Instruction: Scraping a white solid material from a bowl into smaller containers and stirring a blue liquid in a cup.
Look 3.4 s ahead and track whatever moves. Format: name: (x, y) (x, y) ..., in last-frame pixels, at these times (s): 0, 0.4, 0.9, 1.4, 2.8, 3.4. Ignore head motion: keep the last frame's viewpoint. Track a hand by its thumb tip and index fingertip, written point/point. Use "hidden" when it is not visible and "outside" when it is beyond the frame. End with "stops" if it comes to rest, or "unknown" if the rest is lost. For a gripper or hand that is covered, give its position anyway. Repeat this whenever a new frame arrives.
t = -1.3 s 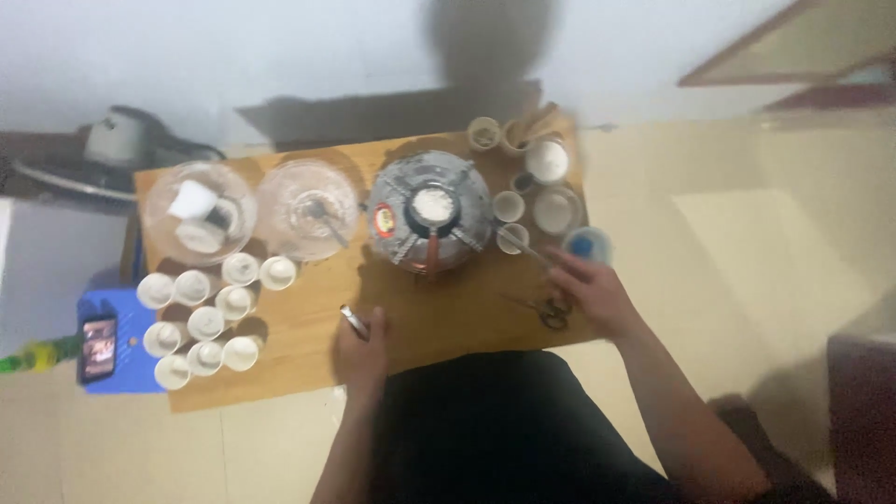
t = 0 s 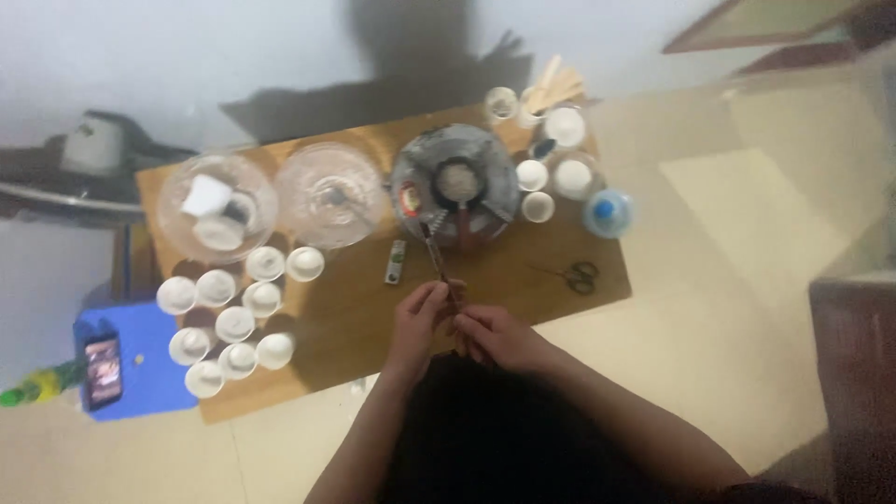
white and green lighter: (396, 262) (396, 262) (396, 262) (396, 262) (396, 262) (368, 258)
thin metal tweezers: (441, 270) (493, 285) (552, 310) (564, 302) (331, 291) (331, 255)
black-handled scissors: (573, 276) (573, 276) (573, 276) (573, 276) (565, 270) (558, 251)
left hand: (449, 284)/(457, 282) (492, 291)/(504, 289) (561, 321)/(561, 303) (584, 326)/(577, 301) (345, 313)/(338, 296) (371, 266)/(350, 260)
right hand: (454, 317)/(460, 343) (510, 325)/(511, 353) (575, 349)/(571, 366) (580, 349)/(557, 336) (569, 263)/(572, 260) (575, 271)/(576, 251)

